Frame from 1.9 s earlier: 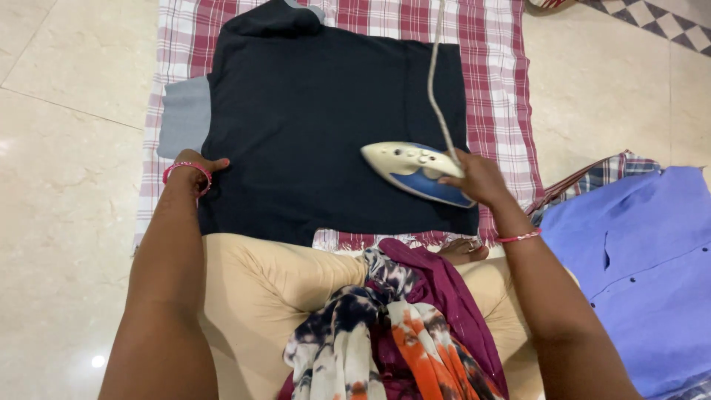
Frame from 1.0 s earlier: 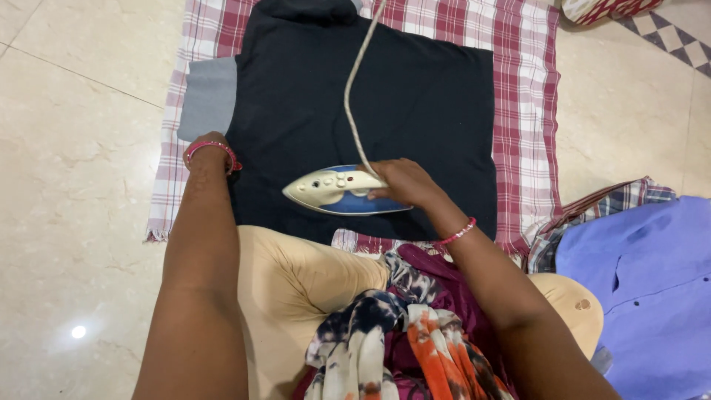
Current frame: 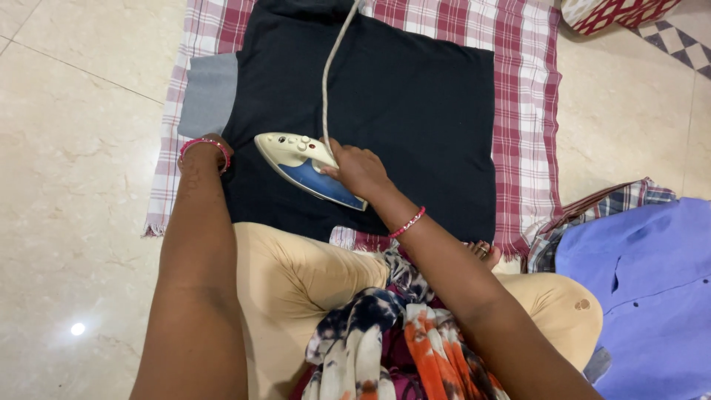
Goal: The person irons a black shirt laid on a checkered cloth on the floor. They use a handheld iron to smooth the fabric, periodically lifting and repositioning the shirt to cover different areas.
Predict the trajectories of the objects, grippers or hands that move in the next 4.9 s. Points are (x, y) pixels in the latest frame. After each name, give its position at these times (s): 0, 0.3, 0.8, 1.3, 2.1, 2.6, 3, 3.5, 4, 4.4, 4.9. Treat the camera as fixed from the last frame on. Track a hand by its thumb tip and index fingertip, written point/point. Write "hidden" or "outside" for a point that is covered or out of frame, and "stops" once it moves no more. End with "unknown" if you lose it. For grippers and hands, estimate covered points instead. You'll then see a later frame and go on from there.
blue and white iron: (310, 169) (298, 171) (307, 157) (306, 141) (324, 87) (357, 102) (407, 99) (459, 102) (482, 105) (498, 109) (510, 120)
left hand: (237, 145)/(217, 158) (237, 131)/(218, 151) (222, 135)/(176, 127) (188, 132)/(181, 130) (192, 137)/(180, 134) (192, 137)/(182, 133) (192, 137)/(182, 134) (269, 119)/(238, 75) (367, 185)/(362, 128) (360, 197)/(349, 122) (351, 198)/(350, 118)
right hand: (319, 171)/(322, 141) (312, 176)/(311, 141) (321, 162)/(332, 130) (322, 143)/(331, 111) (331, 80)/(347, 57) (368, 95)/(384, 70) (416, 93)/(436, 76) (470, 95)/(491, 84) (495, 100)/(516, 90) (511, 105)/(534, 97) (521, 131)/(543, 110)

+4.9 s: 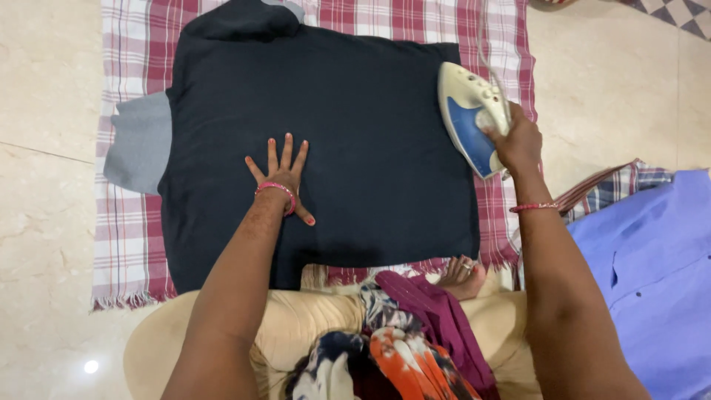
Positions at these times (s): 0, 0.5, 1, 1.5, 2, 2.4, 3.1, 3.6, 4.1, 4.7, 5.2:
blue and white iron: (473, 118) (352, 172) (371, 155) (427, 154) (460, 164) (474, 158) (439, 163) (404, 180) (445, 170) (380, 211) (435, 217)
left hand: (314, 224)/(303, 139) (311, 226)/(285, 139) (312, 227)/(282, 143) (309, 226)/(299, 150) (305, 221)/(309, 157) (328, 217)/(314, 161) (305, 192)/(309, 161) (308, 200)/(309, 163) (307, 212)/(311, 160) (308, 211)/(319, 155) (310, 207)/(320, 159)
right hand: (486, 128)/(506, 103) (366, 177)/(377, 139) (384, 152)/(395, 118) (439, 151)/(459, 123) (474, 163)/(493, 134) (488, 158)/(511, 132) (460, 172)/(474, 149) (434, 178)/(432, 151) (480, 173)/(479, 151) (414, 212)/(402, 185) (482, 218)/(468, 202)

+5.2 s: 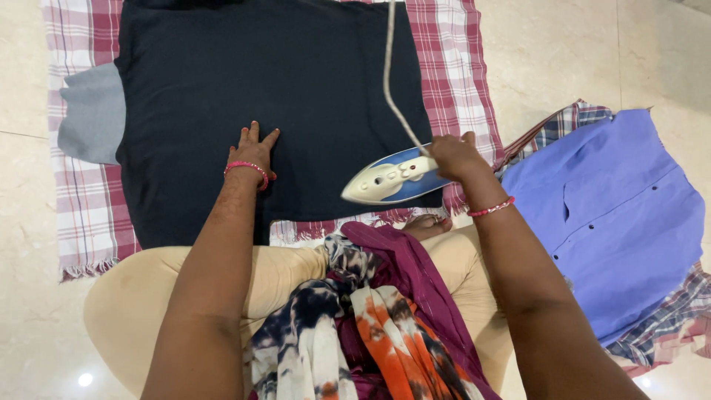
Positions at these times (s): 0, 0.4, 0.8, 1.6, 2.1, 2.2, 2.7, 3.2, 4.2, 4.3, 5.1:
blue and white iron: (398, 179) (399, 173) (349, 152) (399, 143) (391, 107) (394, 98) (396, 55) (402, 66) (367, 128) (359, 131) (340, 169)
left hand: (272, 179)/(277, 130) (286, 183)/(277, 129) (285, 185)/(282, 129) (307, 181)/(297, 132) (327, 171)/(311, 131) (332, 170)/(313, 129) (335, 167)/(315, 130) (335, 165)/(316, 131) (297, 151)/(282, 122) (280, 146)/(261, 119) (261, 138)/(248, 118)
right hand: (442, 175)/(428, 161) (432, 177)/(429, 153) (371, 156)/(381, 137) (413, 159)/(418, 138) (398, 108)/(406, 88) (401, 99)/(410, 82) (403, 50)/(411, 37) (408, 62)/(415, 44) (390, 139)/(388, 101) (385, 140)/(379, 101) (378, 175)/(348, 144)

